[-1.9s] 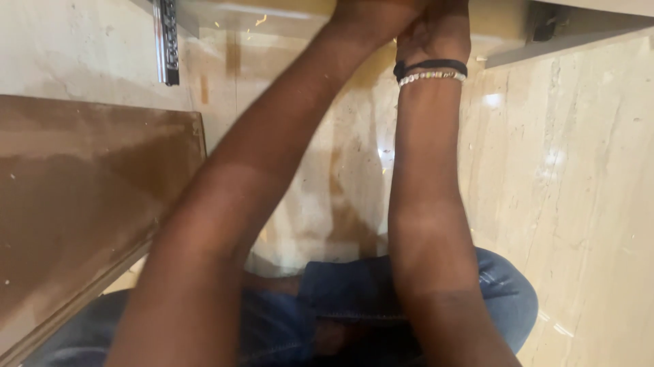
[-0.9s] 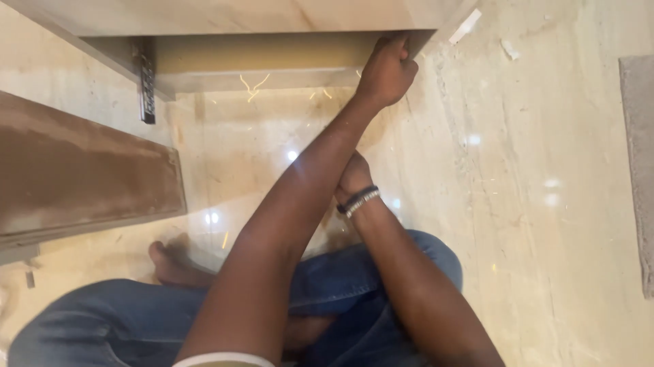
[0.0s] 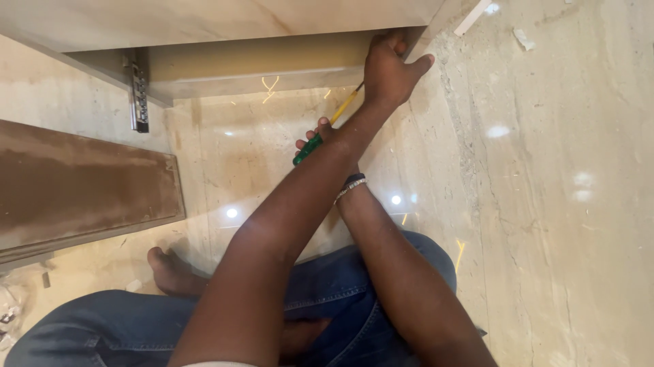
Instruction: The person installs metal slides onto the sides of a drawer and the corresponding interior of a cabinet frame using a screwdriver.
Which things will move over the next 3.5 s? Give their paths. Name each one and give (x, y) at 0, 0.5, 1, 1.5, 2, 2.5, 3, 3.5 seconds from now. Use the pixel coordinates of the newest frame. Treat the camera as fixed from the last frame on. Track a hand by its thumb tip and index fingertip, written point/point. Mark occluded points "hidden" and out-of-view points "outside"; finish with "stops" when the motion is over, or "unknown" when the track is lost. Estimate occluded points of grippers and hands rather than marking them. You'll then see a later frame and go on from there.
green-handled yellow screwdriver: (330, 123) (325, 125) (310, 125) (319, 129) (327, 102) (311, 60) (318, 53) (322, 46)
left hand: (429, 60)/(404, 45) (426, 69)/(405, 38) (425, 76)/(405, 33) (415, 82)/(396, 56) (300, 123)/(293, 115) (295, 78)/(289, 67) (303, 67)/(299, 59) (303, 60)/(298, 51)
right hand: (322, 118)/(319, 131) (316, 121)/(313, 135) (300, 126)/(299, 135) (310, 130)/(309, 138) (325, 110)/(318, 109) (364, 59)/(391, 42) (363, 59)/(382, 38) (367, 59)/(383, 38)

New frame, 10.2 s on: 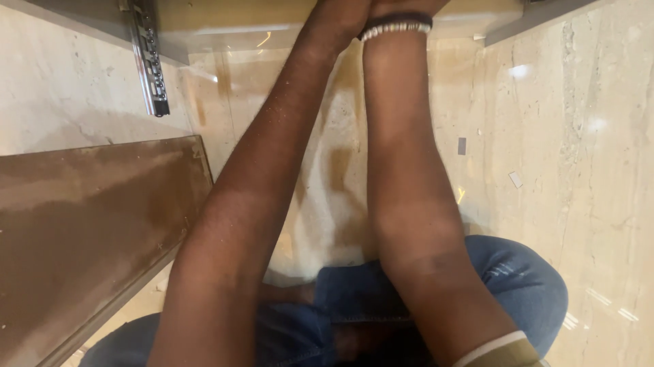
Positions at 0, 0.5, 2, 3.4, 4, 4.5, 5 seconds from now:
ball-bearing metal slide: (149, 61) (149, 61) (159, 21) hidden hidden hidden hidden

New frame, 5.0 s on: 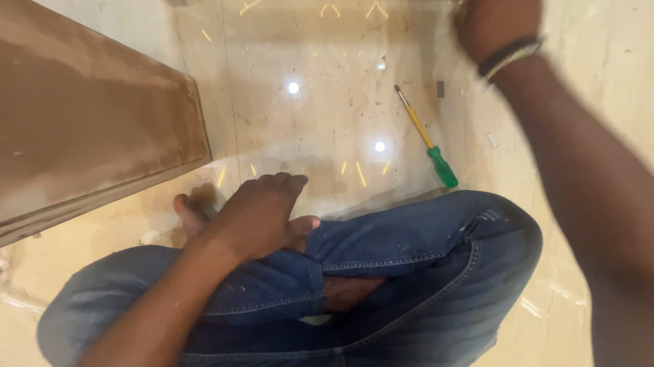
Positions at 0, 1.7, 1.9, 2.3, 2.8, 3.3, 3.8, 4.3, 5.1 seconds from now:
green-handled yellow screwdriver: (426, 139) (322, 147) (327, 162) (322, 211) (339, 189) (349, 199) (356, 179) (347, 194) outside
white drawer with metal rail: (87, 117) (87, 117) (87, 117) (87, 117) (87, 117) (87, 117) outside outside outside
left hand: (315, 224)/(299, 186) (300, 160)/(298, 148) (302, 168)/(302, 152) (299, 191)/(305, 168) (200, 296)/(187, 255) unknown

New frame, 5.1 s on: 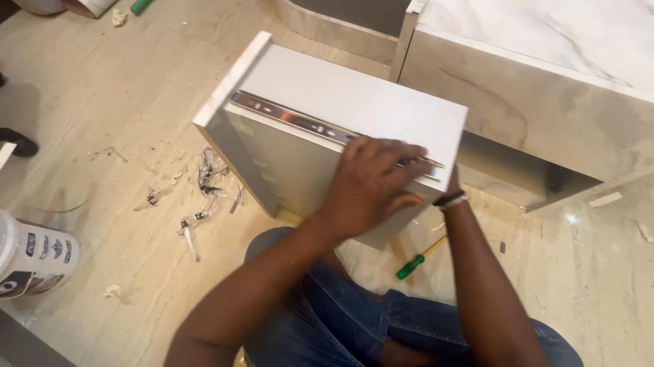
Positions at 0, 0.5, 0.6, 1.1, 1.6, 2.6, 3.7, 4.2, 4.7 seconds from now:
green-handled yellow screwdriver: (426, 254) (395, 268) (393, 281) (573, 199) (515, 140) (474, 142) (463, 163) (468, 157) (472, 153)
white drawer with metal rail: (332, 143) (343, 147) (351, 149) (327, 148) (330, 154) (334, 154) (328, 150) (335, 156) (328, 153)
left hand: (418, 205)/(428, 164) (425, 199)/(440, 171) (423, 195)/(440, 171) (429, 189)/(427, 154) (430, 203)/(442, 169) (430, 202)/(441, 171) (433, 198)/(439, 176) (438, 203)/(444, 181) (431, 205)/(437, 181)
right hand: (441, 143)/(419, 139) (402, 290)/(393, 265) (402, 289)/(394, 273) outside/(599, 188) outside/(579, 141) (560, 47)/(554, 73) (549, 70)/(532, 120) unknown

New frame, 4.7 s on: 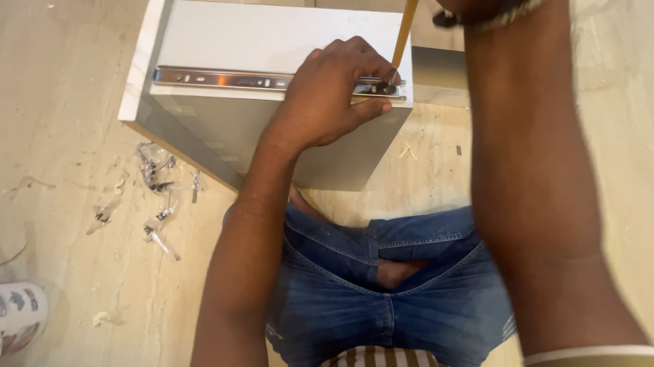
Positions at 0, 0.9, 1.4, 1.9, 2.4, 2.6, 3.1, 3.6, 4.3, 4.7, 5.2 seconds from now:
green-handled yellow screwdriver: (411, 8) (437, 168) (441, 193) stops
white drawer with metal rail: (274, 97) (349, 75) (300, 71) (277, 96) (271, 100) stops
small grey rectangular shim: (459, 150) (459, 150) (451, 136) (440, 115) (390, 112) (388, 109) (393, 106) hidden hidden hidden hidden
left hand: (387, 110)/(387, 84) (390, 95)/(388, 82) (390, 101)/(385, 68) (388, 103)/(379, 79) (387, 100)/(377, 81) (388, 102)/(377, 81) (386, 103)/(378, 79) (377, 115)/(376, 81) (382, 115)/(377, 86) (393, 114)/(373, 87) (387, 111)/(384, 82)
right hand: (421, 0)/(424, 20) (414, 170)/(421, 174) (448, 154)/(460, 158) (446, 118)/(452, 111) (395, 119)/(399, 117) (392, 122)/(397, 112) (395, 112)/(393, 84) (400, 104)/(401, 78) (415, 126)/(398, 97) (404, 129)/(397, 97) (414, 128)/(399, 95)

